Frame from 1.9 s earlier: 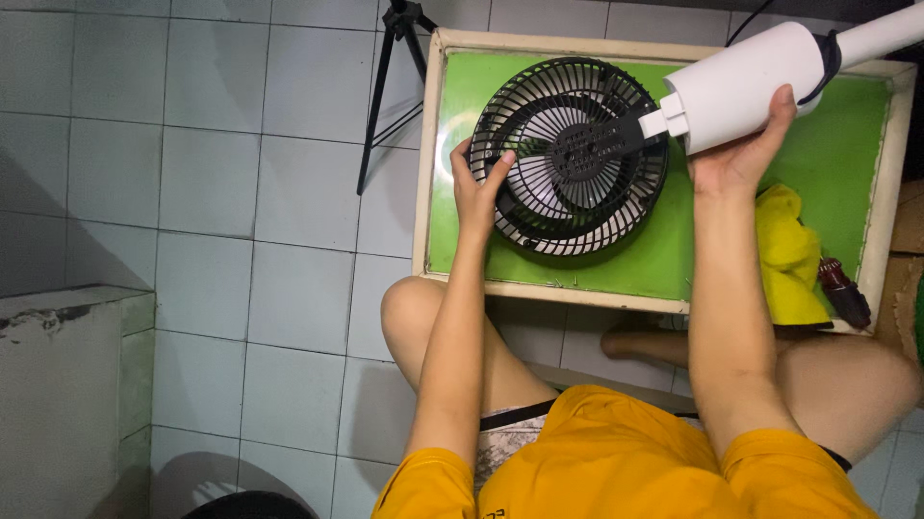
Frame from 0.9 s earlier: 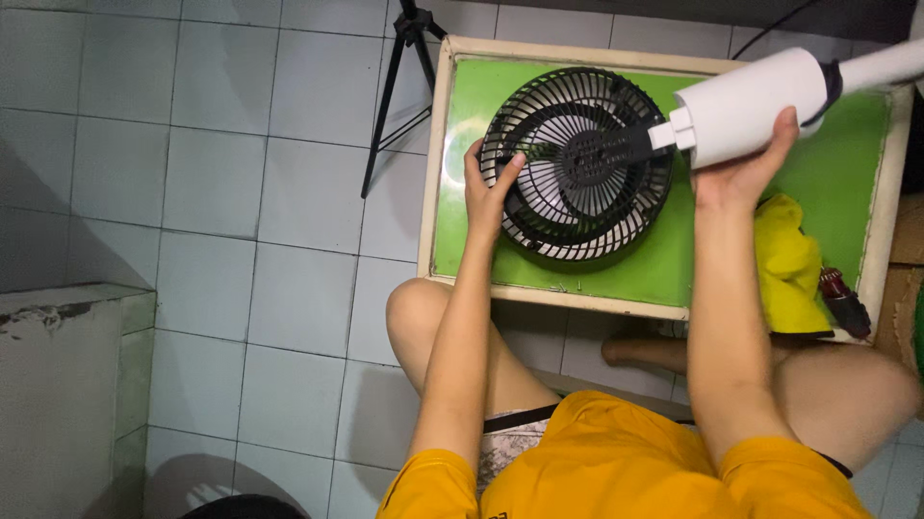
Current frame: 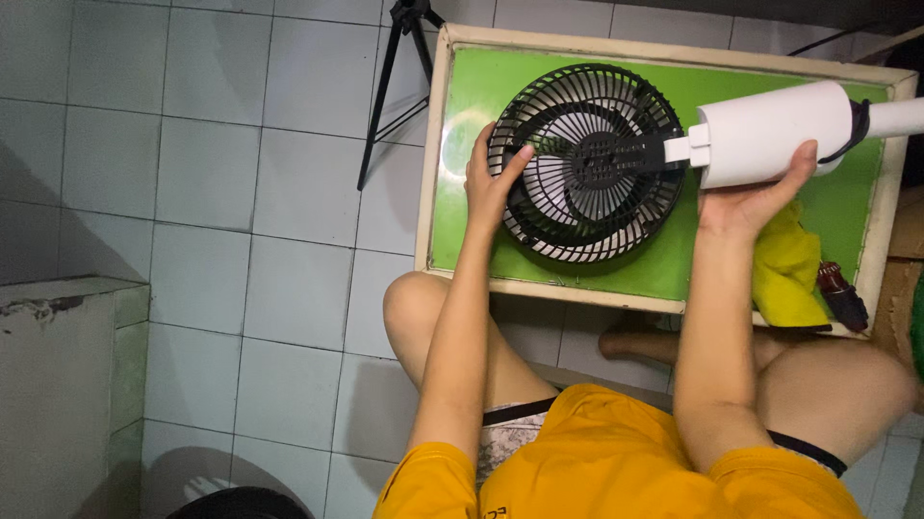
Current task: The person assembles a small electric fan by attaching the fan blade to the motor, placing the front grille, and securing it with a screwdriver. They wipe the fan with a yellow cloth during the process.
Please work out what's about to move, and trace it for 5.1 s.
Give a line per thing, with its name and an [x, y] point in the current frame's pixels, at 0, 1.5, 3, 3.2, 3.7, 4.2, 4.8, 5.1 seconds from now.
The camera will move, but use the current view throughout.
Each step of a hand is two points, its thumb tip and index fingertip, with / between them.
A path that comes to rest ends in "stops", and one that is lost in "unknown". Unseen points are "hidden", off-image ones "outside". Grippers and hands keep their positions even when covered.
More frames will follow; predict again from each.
white stand fan with black grille: [722, 144] [721, 151] [723, 147] [741, 148] [736, 152] [725, 157] [719, 157] [733, 168]
left hand: [527, 152]/[492, 125] [531, 154]/[494, 127] [543, 167]/[502, 150] [549, 176]/[505, 137] [544, 173]/[502, 137] [548, 181]/[501, 160] [561, 208]/[510, 171] [645, 250]/[624, 208]
right hand: [810, 152]/[787, 119] [805, 162]/[784, 128] [747, 168]/[725, 146] [762, 174]/[743, 143] [758, 179]/[732, 145] [741, 185]/[717, 165] [686, 263]/[697, 242] [807, 294]/[824, 279]

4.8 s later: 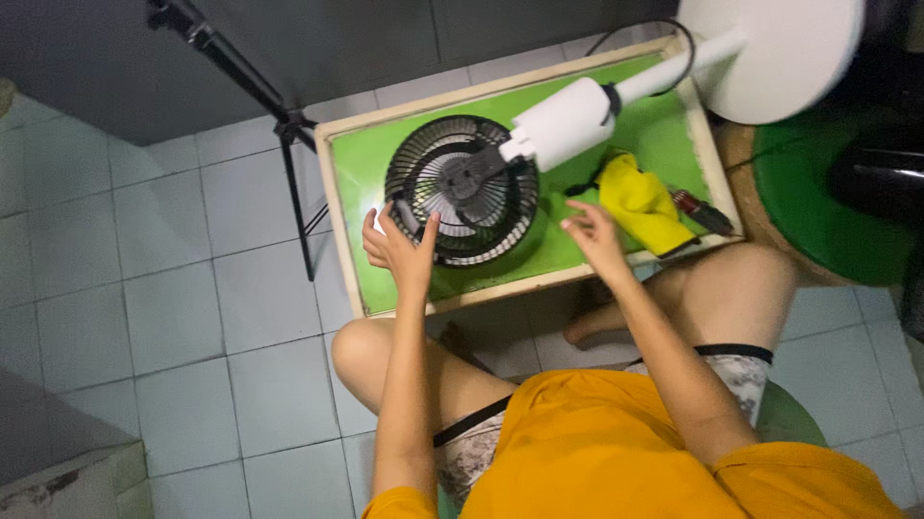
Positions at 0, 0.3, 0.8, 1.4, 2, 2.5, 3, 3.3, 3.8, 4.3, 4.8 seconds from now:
screwdriver with red and black handle: [707, 205] [707, 205] [670, 203] [677, 208] [678, 213] [675, 228] [668, 238] [662, 239] [660, 239] [654, 247] [613, 254]
small metal screw: hidden hidden hidden hidden [560, 246] [563, 254] [548, 276] [546, 276] [543, 272] [538, 275] [503, 258]
left hand: [439, 217]/[390, 205] [506, 223]/[471, 198] [579, 254]/[588, 239] [582, 252]/[581, 243] [557, 254]/[556, 248] [556, 264]/[556, 252] [540, 281]/[539, 269] [538, 282]/[537, 272] [537, 280]/[536, 272] [533, 281]/[529, 269] [499, 263]/[497, 252]
right hand: [566, 224]/[569, 205] [667, 211]/[671, 194] [676, 220]/[686, 201] [684, 222]/[697, 204] [689, 226]/[697, 208] [701, 242]/[703, 225] [699, 258]/[695, 243] [695, 261]/[691, 244] [695, 262]/[688, 246] [684, 274]/[678, 254] [635, 285]/[631, 256]

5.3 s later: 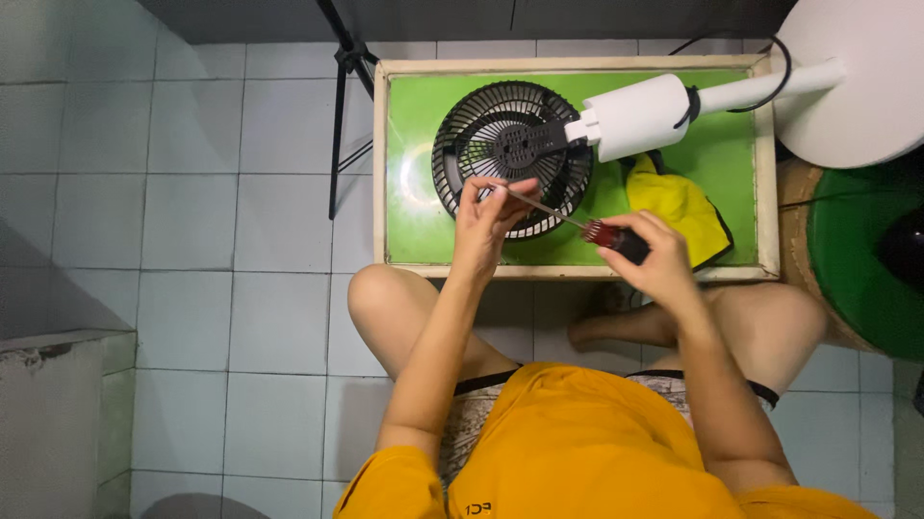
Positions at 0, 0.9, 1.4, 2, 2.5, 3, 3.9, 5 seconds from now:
screwdriver with red and black handle: [595, 232] [455, 185] [461, 189] [536, 216] [584, 214] stops
small metal screw: hidden hidden hidden hidden [482, 185] [487, 191] [486, 219] [486, 218]
left hand: [499, 190]/[501, 185] [384, 164]/[387, 161] [395, 161]/[398, 159] [455, 167]/[460, 166] [487, 185]/[489, 184] [495, 204]/[490, 184] [482, 187]/[452, 150] [481, 187]/[453, 156]
right hand: [602, 250]/[608, 222] [510, 205]/[586, 163] [484, 229]/[497, 188] [523, 239]/[536, 200] [590, 222]/[592, 202] [605, 219]/[599, 206] [578, 222]/[577, 208] [575, 222]/[575, 206]

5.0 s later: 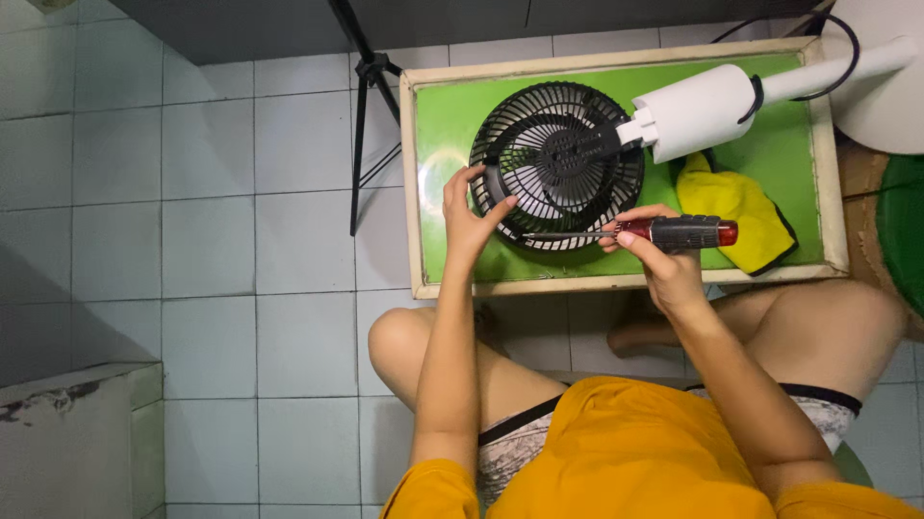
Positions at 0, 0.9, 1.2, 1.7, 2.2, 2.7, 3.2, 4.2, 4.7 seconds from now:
white stand fan with black grille: [666, 121] [666, 125] [657, 129] [655, 129] [655, 128] [657, 124] [662, 117] [703, 131] [703, 131]
screwdriver with red and black handle: [641, 232] [702, 211] [715, 218] [699, 215] [695, 211] [671, 235] [671, 235] [710, 221] [829, 230]
small metal screw: [525, 236] [637, 250] [618, 251] [607, 256] [618, 275] [618, 273] [618, 273] [638, 263] [651, 258]
left hand: [514, 200]/[480, 169] [509, 180]/[465, 169] [502, 175]/[457, 165] [500, 174]/[457, 165] [497, 173]/[455, 165] [506, 173]/[466, 149] [510, 172]/[467, 153] [612, 264]/[616, 245] [676, 268]/[671, 251]
right hand: [624, 237]/[623, 219] [716, 197]/[698, 202] [718, 206]/[708, 213] [693, 203]/[691, 213] [696, 202]/[703, 218] [669, 135]/[745, 125] [688, 153]/[740, 141] [720, 202]/[712, 215] [850, 210]/[827, 221]

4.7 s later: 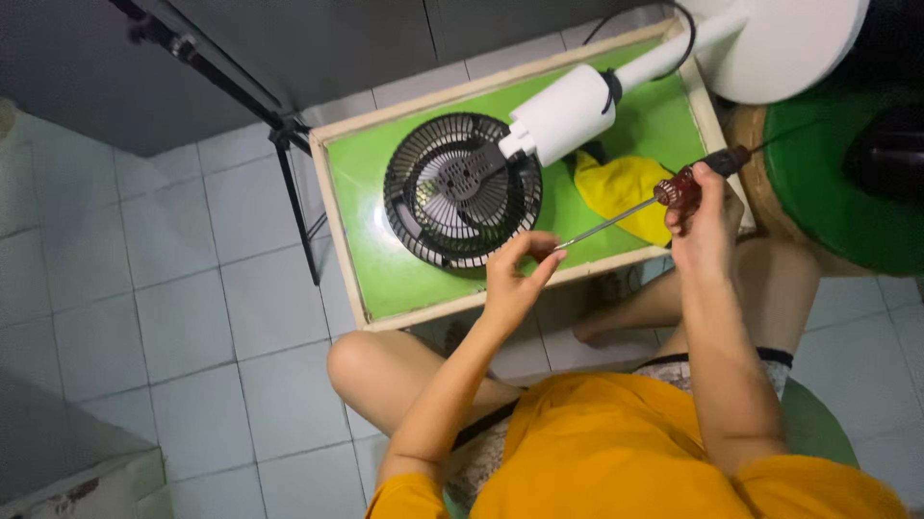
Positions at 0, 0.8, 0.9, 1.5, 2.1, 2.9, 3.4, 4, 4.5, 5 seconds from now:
screwdriver with red and black handle: [670, 192] [674, 187] [673, 188] [649, 196] [653, 201] [631, 225] [649, 196] [673, 170] [633, 168] [594, 174]
small metal screw: [557, 249] [501, 231] [503, 240] [523, 253] [522, 255] [513, 243] [530, 234] [546, 216] [537, 218] hidden
left hand: [561, 255]/[553, 241] [491, 231]/[487, 225] [492, 243]/[488, 234] [509, 256]/[510, 249] [506, 255]/[508, 249] [500, 248]/[495, 239] [523, 238]/[518, 229] [530, 222]/[483, 187] [519, 236]/[463, 190] [521, 236]/[465, 189]
right hand: [704, 168]/[690, 182] [714, 173]/[693, 183] [720, 171]/[693, 181] [707, 176]/[685, 185] [711, 184]/[694, 190] [678, 226]/[689, 217] [690, 187]/[679, 189] [701, 165]/[690, 170] [643, 170]/[650, 166] [585, 186]/[601, 169]

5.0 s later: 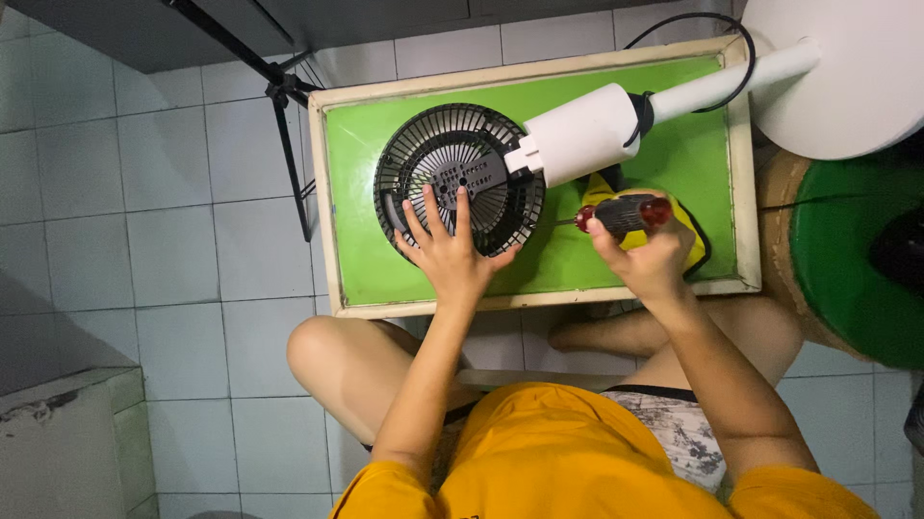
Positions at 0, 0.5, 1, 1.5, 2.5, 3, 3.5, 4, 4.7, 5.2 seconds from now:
screwdriver with red and black handle: [601, 218] [565, 211] [559, 210] [552, 202] [542, 196] [552, 215] [537, 216] [547, 216] [552, 213] [572, 213]
right hand: [592, 218]/[616, 202] [545, 227]/[570, 200] [541, 226]/[563, 196] [538, 224]/[551, 192] [540, 234]/[564, 172] [533, 223]/[565, 209] [552, 234]/[542, 206] [526, 227]/[555, 198] [531, 210]/[577, 207] [563, 231]/[584, 192]

